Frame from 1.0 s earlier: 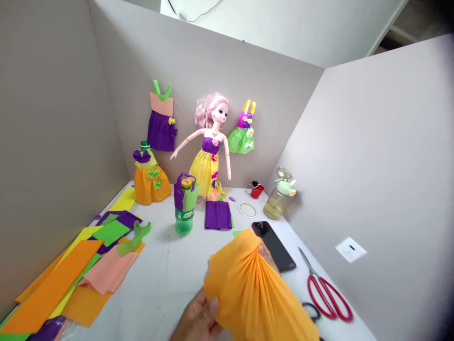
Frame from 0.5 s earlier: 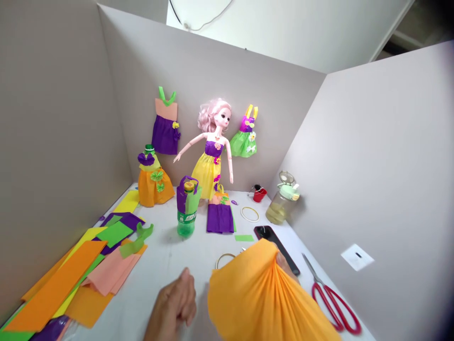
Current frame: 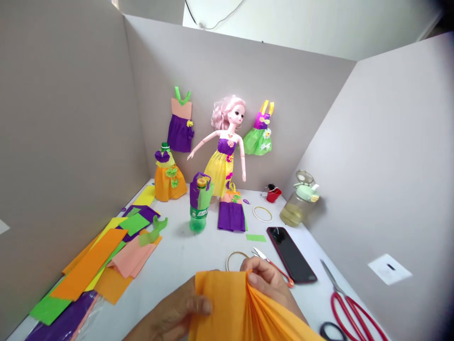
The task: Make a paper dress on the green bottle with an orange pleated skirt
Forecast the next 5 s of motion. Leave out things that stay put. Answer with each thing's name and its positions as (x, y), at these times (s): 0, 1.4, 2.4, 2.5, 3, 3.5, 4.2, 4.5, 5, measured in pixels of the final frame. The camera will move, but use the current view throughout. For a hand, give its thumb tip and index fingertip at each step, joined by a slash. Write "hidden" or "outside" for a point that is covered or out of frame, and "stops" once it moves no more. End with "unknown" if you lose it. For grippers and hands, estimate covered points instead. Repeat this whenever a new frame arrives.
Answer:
orange pleated crepe paper: (241, 311) (222, 317) stops
left hand: (211, 301)/(227, 274) (220, 278)/(213, 287) (222, 278)/(216, 285) (223, 280)/(214, 286) (221, 282)/(216, 292) (222, 281)/(220, 295) (220, 279)/(217, 287) (218, 277)/(219, 285) (220, 280)/(220, 283)
right hand: (250, 276)/(247, 277) (229, 276)/(229, 279) (221, 283)/(223, 286) (222, 283)/(223, 286) (221, 282)/(224, 285) (222, 279)/(222, 282) (221, 284)/(223, 288) (221, 283)/(223, 287) (221, 283)/(220, 281)

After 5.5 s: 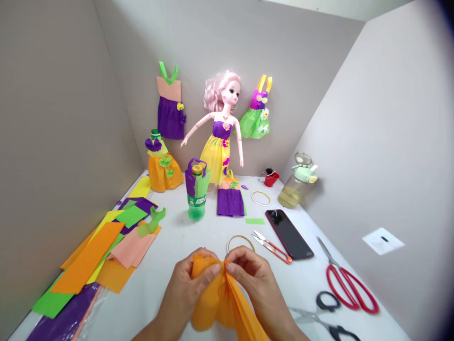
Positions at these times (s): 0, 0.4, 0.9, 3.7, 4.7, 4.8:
orange pleated crepe paper: (224, 299) (226, 300) (226, 300) (257, 303) (233, 301) (232, 300)
left hand: (222, 265)/(217, 269) (224, 265)/(219, 269) (223, 267)/(222, 269) (201, 259)/(209, 229) (225, 271)/(217, 276) (223, 266)/(217, 275)
right hand: (226, 263)/(228, 268) (225, 268)/(227, 271) (225, 266)/(226, 267) (251, 262)/(243, 263) (230, 262)/(231, 268) (230, 262)/(230, 268)

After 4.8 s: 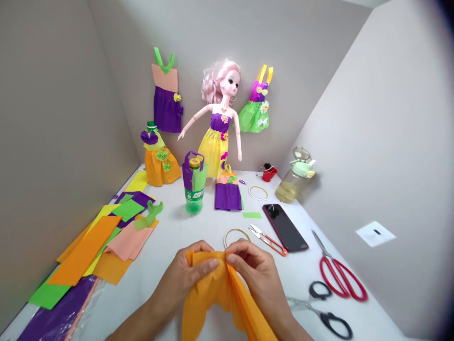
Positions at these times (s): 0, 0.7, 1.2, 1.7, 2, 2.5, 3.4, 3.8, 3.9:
orange pleated crepe paper: (228, 290) (234, 296) (235, 299) (235, 300) (234, 302) (228, 298) stops
right hand: (226, 254)/(226, 260) (227, 257)/(226, 258) (228, 258)/(227, 258) (228, 257)/(226, 259) (225, 261)/(225, 262) (221, 259)/(222, 262) (222, 258)/(223, 263) (219, 262)/(222, 265) (218, 262)/(221, 265)

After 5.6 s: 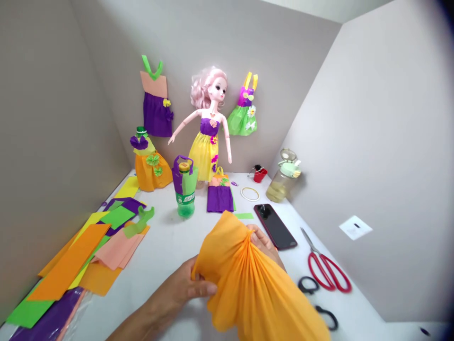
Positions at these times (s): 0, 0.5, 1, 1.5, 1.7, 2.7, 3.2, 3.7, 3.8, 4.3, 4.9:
orange pleated crepe paper: (252, 282) (259, 276) (243, 282) (225, 289) (224, 289) (210, 287) (226, 289) (225, 287) (224, 288) (227, 289) (222, 288)
left hand: (222, 290)/(231, 259) (232, 293)/(239, 283) (194, 248)/(195, 231) (227, 268)/(218, 237) (225, 265)/(215, 236) (222, 259)/(212, 241) (211, 255)/(208, 269) (217, 262)/(215, 256) (215, 259)/(215, 264) (209, 292)/(211, 286) (208, 252)/(206, 262)

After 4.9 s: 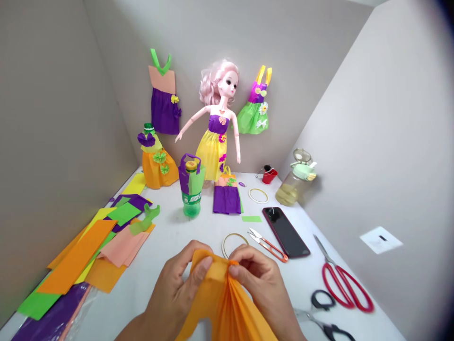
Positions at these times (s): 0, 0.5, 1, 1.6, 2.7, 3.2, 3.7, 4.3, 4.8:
orange pleated crepe paper: (228, 301) (230, 304) (229, 310) (228, 310) (239, 311) (229, 312) (229, 314) (234, 309) (253, 312)
left hand: (214, 260)/(212, 269) (220, 262)/(220, 269) (219, 267)/(218, 271) (222, 271)/(222, 274) (221, 282)/(217, 250) (218, 267)/(216, 274) (222, 273)/(220, 277) (221, 270)/(221, 273) (213, 305)/(218, 276)
right hand: (228, 266)/(231, 268) (225, 272)/(229, 274) (219, 278)/(223, 277) (219, 277)/(225, 277) (226, 271)/(231, 275) (220, 281)/(224, 280) (219, 281)/(224, 279) (225, 270)/(229, 272) (243, 264)/(246, 265)

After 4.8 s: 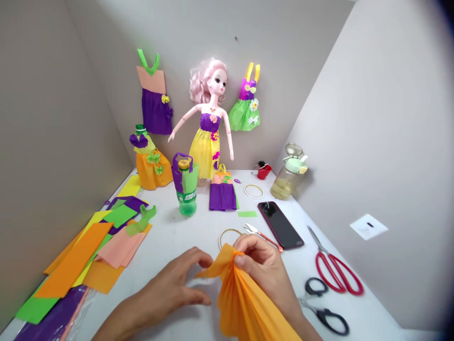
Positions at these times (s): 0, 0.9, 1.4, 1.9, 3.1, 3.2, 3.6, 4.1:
orange pleated crepe paper: (245, 299) (227, 309) (224, 307) (226, 302) (234, 307) (244, 299) (259, 288) (258, 277)
left hand: (210, 297)/(214, 270) (215, 266)/(213, 272) (217, 268)/(216, 275) (214, 263)/(213, 269) (220, 267)/(221, 271) (216, 264)/(222, 264) (206, 253)/(205, 274) (203, 266)/(223, 254)
right hand: (235, 255)/(239, 256) (214, 278)/(220, 276) (213, 276)/(221, 272) (215, 270)/(220, 272) (226, 268)/(228, 267) (244, 260)/(242, 260) (274, 242)/(267, 248) (280, 233)/(270, 238)

